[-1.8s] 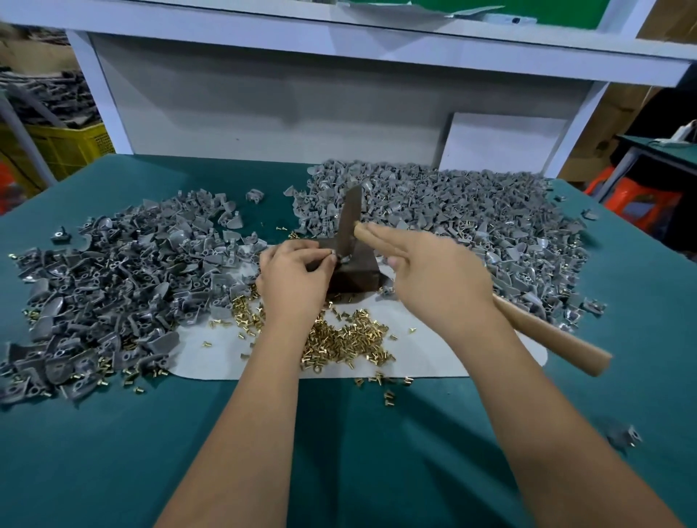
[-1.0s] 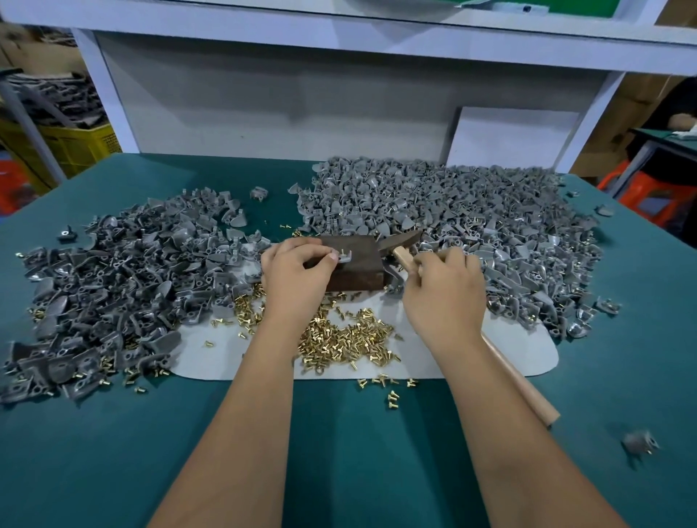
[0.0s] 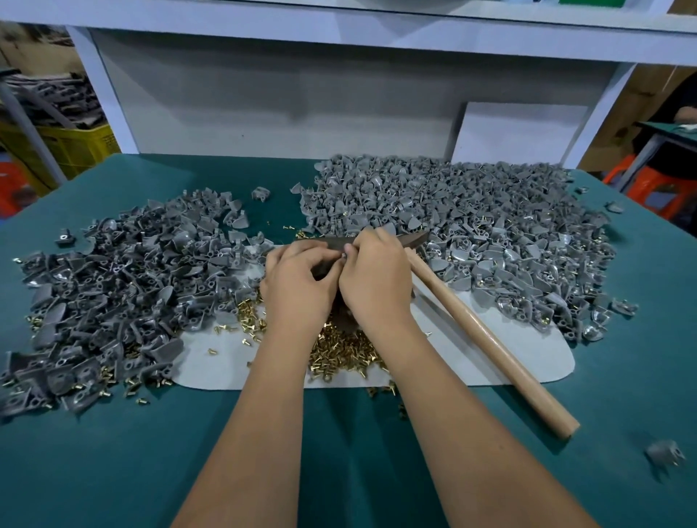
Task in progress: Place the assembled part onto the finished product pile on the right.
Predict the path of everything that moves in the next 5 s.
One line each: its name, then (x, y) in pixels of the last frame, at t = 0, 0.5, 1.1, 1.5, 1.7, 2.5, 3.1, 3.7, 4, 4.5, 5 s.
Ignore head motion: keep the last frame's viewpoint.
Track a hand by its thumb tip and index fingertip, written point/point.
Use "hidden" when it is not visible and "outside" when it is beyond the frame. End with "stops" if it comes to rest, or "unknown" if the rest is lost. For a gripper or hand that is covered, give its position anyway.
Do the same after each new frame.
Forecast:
hammer with wooden handle: (463, 316) (466, 310) (464, 267) (435, 278) (450, 248) (443, 273) (467, 307) (469, 316) stops
left hand: (340, 255)/(339, 252) (340, 254)/(343, 251) (342, 252)/(341, 248) (341, 253)/(337, 249) (343, 254)/(339, 249) (341, 253)/(339, 250) (336, 251)/(341, 251) (328, 246)/(339, 249) (329, 245)/(343, 248) (262, 266)/(272, 221) (238, 279)/(247, 263)
right hand: (351, 239)/(357, 240) (398, 241)/(401, 246) (437, 242)/(424, 210) (408, 266)/(373, 216) (426, 258)/(405, 201) (416, 250)/(395, 199) (432, 275)/(431, 276) (340, 257)/(335, 251) (411, 198)/(447, 169) (346, 270)/(342, 249) (341, 281)/(329, 277)

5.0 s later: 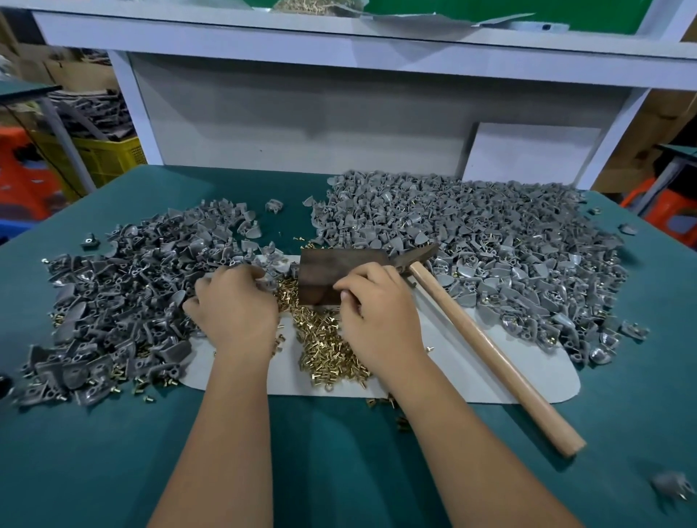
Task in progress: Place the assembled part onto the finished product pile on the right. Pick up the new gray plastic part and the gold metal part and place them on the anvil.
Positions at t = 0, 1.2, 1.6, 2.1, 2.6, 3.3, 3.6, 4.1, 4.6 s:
small gray plastic part: hidden (334, 258) (346, 268) (350, 266) stops
small gold metal rivet: hidden hidden hidden hidden (379, 262) (370, 265) (367, 266) (361, 268) hidden
left hand: (248, 286)/(257, 271) (323, 255)/(328, 238) (332, 255)/(340, 252) (333, 260)/(332, 246) (340, 266)/(345, 260) stops
right hand: (346, 293)/(335, 288) (343, 288)/(340, 282) (380, 270)/(376, 268) (384, 268)/(377, 261) (386, 262)/(377, 260) (363, 258)/(360, 264) (359, 254)/(360, 254) (373, 256)/(359, 261) (361, 260)/(359, 267)

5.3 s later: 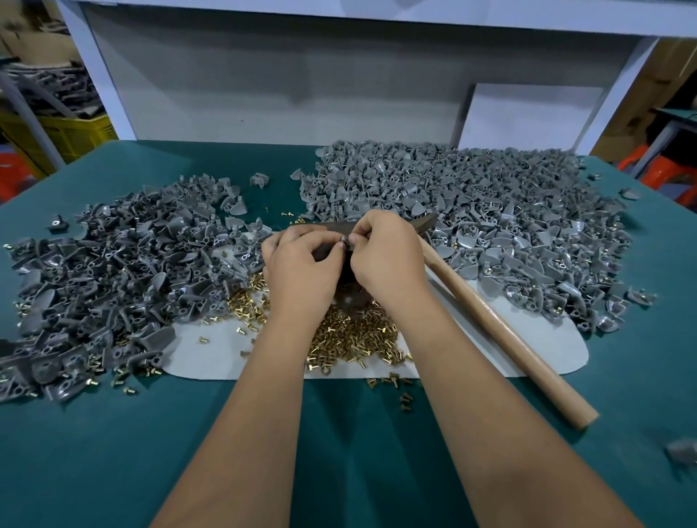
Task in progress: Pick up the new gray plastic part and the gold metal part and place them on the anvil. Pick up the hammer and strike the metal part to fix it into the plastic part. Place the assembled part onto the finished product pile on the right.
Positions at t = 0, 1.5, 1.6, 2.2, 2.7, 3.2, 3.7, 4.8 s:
hammer with wooden handle: (477, 305) (470, 291) (465, 266) (457, 254) (457, 270) (458, 277) (451, 277) (463, 296)
right hand: (353, 232)/(353, 241) (438, 261)/(449, 271) (444, 247)/(457, 244) (426, 232)/(396, 166) (424, 249)/(385, 184) (418, 264)/(375, 201) (437, 258)/(426, 251) (402, 206)/(459, 163)

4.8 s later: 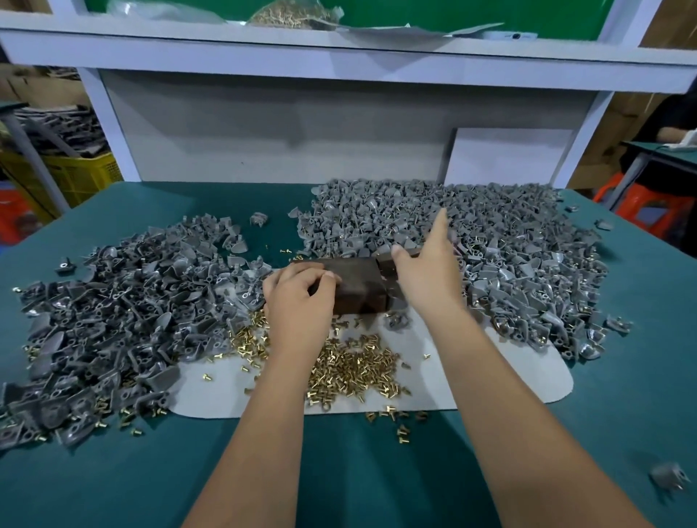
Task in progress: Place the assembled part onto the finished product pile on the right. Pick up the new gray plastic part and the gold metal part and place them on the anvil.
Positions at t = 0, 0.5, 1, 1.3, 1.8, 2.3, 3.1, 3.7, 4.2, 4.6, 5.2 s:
small gray plastic part: hidden hidden hidden hidden hidden (285, 258) (346, 281) (344, 283) (338, 278) stops
left hand: (328, 272)/(342, 278) (266, 297)/(261, 252) (261, 301)/(271, 284) (253, 292)/(261, 279) (254, 293)/(260, 282) (289, 264)/(280, 239) (340, 279)/(338, 279) (339, 279)/(338, 277) (330, 275)/(330, 272) stops
right hand: (393, 245)/(444, 205) (323, 323)/(314, 313) (300, 348)/(306, 345) (304, 328)/(306, 328) (325, 311)/(320, 309) (347, 292)/(342, 290) (372, 286)/(370, 244) (354, 280)/(340, 230) (344, 273)/(330, 212) (357, 271)/(343, 239) (344, 272)/(340, 274)

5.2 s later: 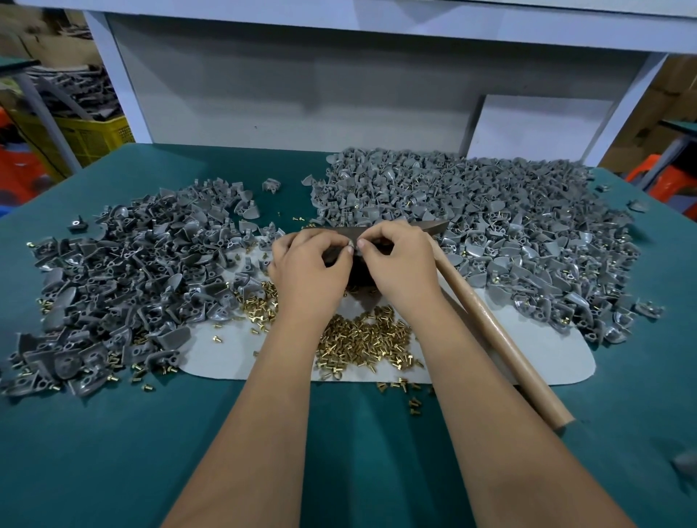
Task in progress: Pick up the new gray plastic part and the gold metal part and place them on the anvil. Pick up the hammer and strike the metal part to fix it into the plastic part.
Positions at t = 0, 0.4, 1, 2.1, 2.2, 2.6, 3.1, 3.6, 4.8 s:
hammer with wooden handle: (472, 302) (472, 302) (472, 302) (472, 302) (472, 302) (472, 302) (472, 302) (472, 302) (459, 270)
right hand: (359, 240)/(354, 243) (360, 242)/(356, 245) (369, 234)/(357, 235) (361, 238)/(355, 242) (363, 240)/(356, 242) (366, 235)/(355, 233) (361, 240)/(355, 243) (381, 227)/(369, 209) (423, 248)/(410, 205)

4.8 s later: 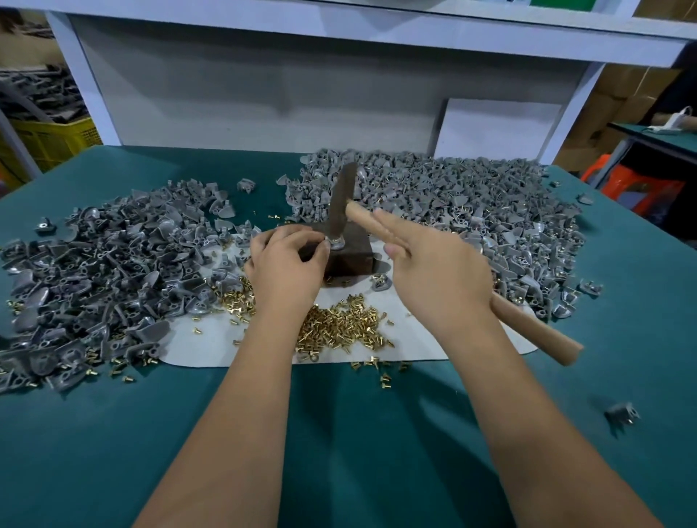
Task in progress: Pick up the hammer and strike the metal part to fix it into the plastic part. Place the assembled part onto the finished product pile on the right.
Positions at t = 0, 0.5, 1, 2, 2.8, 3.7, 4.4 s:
hammer with wooden handle: (419, 254) (434, 224) (424, 259) (428, 249) (436, 261) (417, 248) (418, 254)
right hand: (389, 237)/(376, 198) (408, 205)/(400, 156) (392, 241)/(375, 198) (398, 233)/(381, 184) (422, 239)/(424, 203) (404, 262)/(385, 209) (396, 257)/(373, 198)

